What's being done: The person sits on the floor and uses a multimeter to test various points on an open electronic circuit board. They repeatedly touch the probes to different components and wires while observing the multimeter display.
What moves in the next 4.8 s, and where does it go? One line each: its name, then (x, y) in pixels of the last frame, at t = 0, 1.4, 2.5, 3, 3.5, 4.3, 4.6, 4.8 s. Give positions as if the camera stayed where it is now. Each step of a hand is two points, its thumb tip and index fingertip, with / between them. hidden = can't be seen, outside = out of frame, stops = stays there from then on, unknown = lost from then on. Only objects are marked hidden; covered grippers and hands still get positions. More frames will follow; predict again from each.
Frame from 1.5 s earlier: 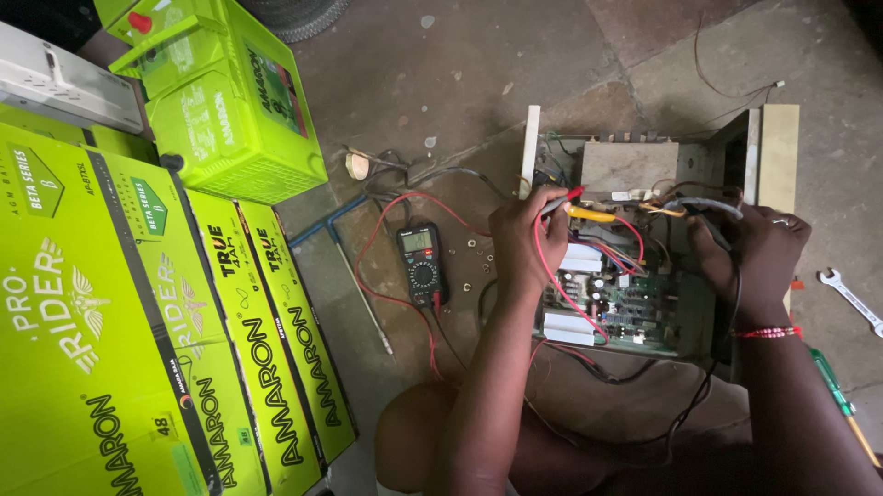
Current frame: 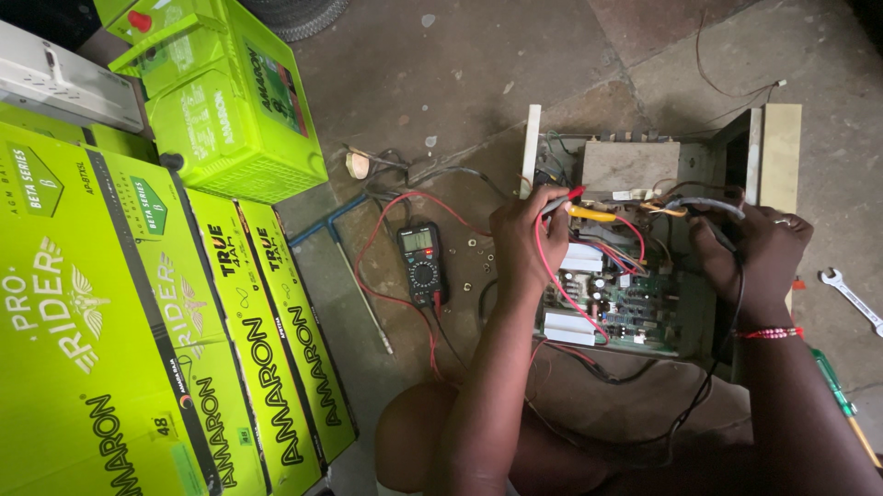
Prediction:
red multimeter probe: (563, 200) (556, 199) (542, 191) (563, 246) (535, 250) (549, 253) stops
black multimeter probe: (715, 230) (736, 225) (783, 170) (786, 192) (794, 262) (646, 265) (644, 276) (643, 279)
left hand: (568, 205)/(562, 194) (559, 208)/(555, 196) (541, 196)/(537, 188) (561, 249)/(559, 238) (519, 253)/(524, 247) (545, 251)/(548, 249) stops
right hand: (694, 231)/(707, 218) (725, 220)/(714, 202) (818, 180)/(790, 168) (815, 196)/(796, 189) (814, 292)/(805, 252) (647, 275)/(637, 250) (634, 291)/(623, 258) (630, 294)/(619, 261)

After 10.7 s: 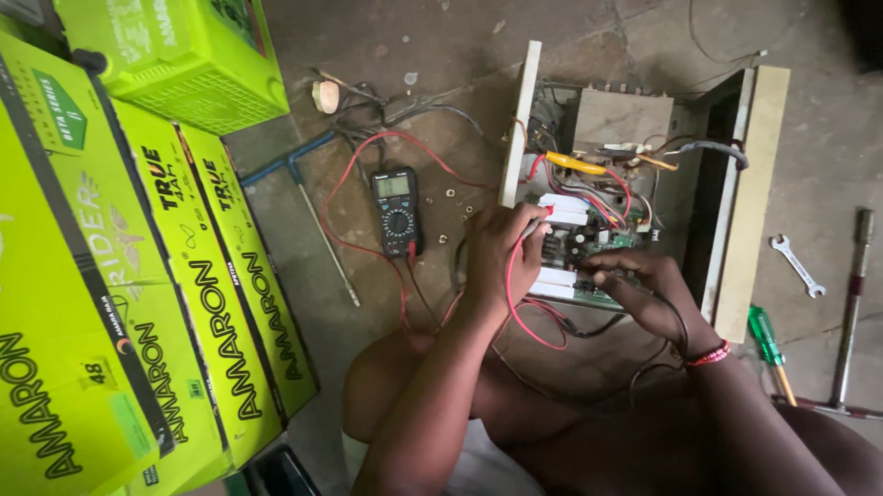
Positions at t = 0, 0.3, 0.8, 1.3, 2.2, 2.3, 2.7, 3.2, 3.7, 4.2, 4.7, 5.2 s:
red multimeter probe: (541, 216) (541, 216) (542, 216) (543, 216) (541, 217) (541, 217) (527, 211) (554, 246) stops
black multimeter probe: (607, 271) (599, 281) (596, 282) (596, 280) (595, 281) (596, 282) (742, 218) (622, 257) (616, 260) (614, 263) (615, 261) (622, 259)
left hand: (546, 226)/(543, 216) (545, 226)/(542, 218) (546, 227)/(542, 216) (545, 226)/(543, 216) (545, 227)/(543, 217) (546, 227)/(542, 216) (524, 218)/(524, 206) (560, 251)/(562, 242) (550, 262)/(565, 239) stops
right hand: (600, 279)/(588, 264) (594, 289)/(582, 278) (593, 290)/(579, 277) (595, 288)/(580, 275) (592, 288)/(583, 273) (596, 288)/(586, 275) (778, 219)/(763, 222) (637, 272)/(630, 260) (611, 275)/(608, 250) (612, 279)/(604, 250) (614, 274)/(609, 252) (615, 269)/(612, 250)

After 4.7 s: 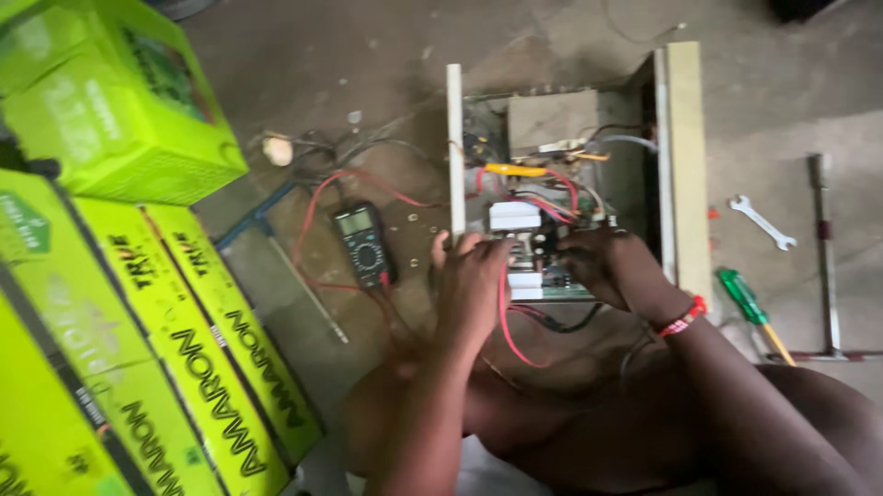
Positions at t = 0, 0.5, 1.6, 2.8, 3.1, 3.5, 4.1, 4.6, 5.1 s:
red multimeter probe: (506, 252) (508, 252) (507, 251) (440, 239) (461, 243) (497, 247) stops
black multimeter probe: (568, 254) (572, 251) (564, 256) (621, 216) (623, 214) (619, 214) (621, 214) (617, 212) (602, 222)
left hand: (499, 269)/(513, 242) (500, 270)/(509, 244) (498, 269)/(511, 241) (428, 233)/(435, 233) (463, 238)/(461, 238) (498, 255)/(502, 242) (484, 264)/(493, 244) (504, 248)/(503, 237) (501, 249)/(500, 240)
right hand: (570, 266)/(561, 246) (568, 262)/(562, 244) (566, 271)/(558, 253) (650, 208)/(641, 210) (652, 204)/(645, 208) (647, 203)/(642, 208) (640, 206)/(637, 207) (633, 204)/(626, 207) (609, 231)/(598, 230)

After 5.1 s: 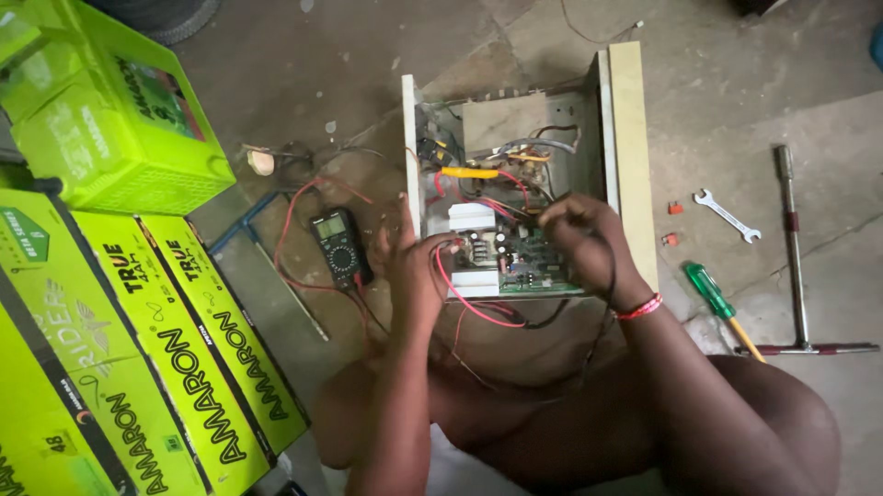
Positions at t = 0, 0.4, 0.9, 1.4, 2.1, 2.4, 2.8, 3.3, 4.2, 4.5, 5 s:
black multimeter probe: (544, 216) (531, 241) (530, 241) (526, 244) (517, 246) (499, 260) (506, 255) (509, 254) (498, 260) stops
right hand: (550, 225)/(541, 224) (524, 254)/(521, 240) (524, 255)/(516, 237) (521, 257)/(518, 242) (513, 256)/(509, 240) (489, 272)/(488, 248) (495, 263)/(493, 241) (499, 263)/(498, 242) (485, 269)/(489, 255) (483, 270)/(487, 257) (490, 264)/(492, 252)

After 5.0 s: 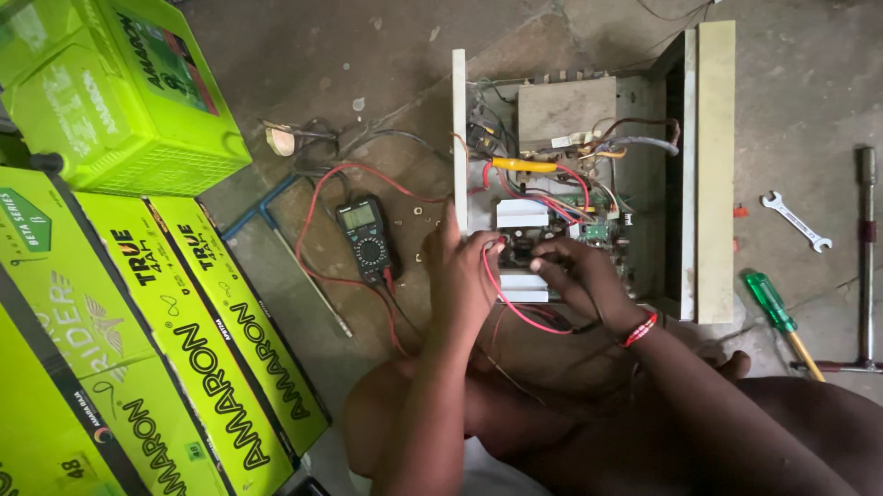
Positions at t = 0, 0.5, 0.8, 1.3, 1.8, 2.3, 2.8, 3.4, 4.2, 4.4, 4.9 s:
black multimeter probe: (548, 258) (559, 245) (560, 247) (551, 280) (545, 289) (574, 244) (571, 248) (585, 249) (635, 235) (620, 245) (597, 250)
right hand: (536, 265)/(537, 252) (551, 255)/(551, 248) (550, 255)/(552, 243) (566, 286)/(556, 275) (558, 302)/(549, 283) (571, 253)/(572, 239) (563, 254)/(563, 234) (573, 257)/(571, 240) (626, 249)/(627, 235) (618, 263)/(620, 260) (583, 265)/(581, 246)

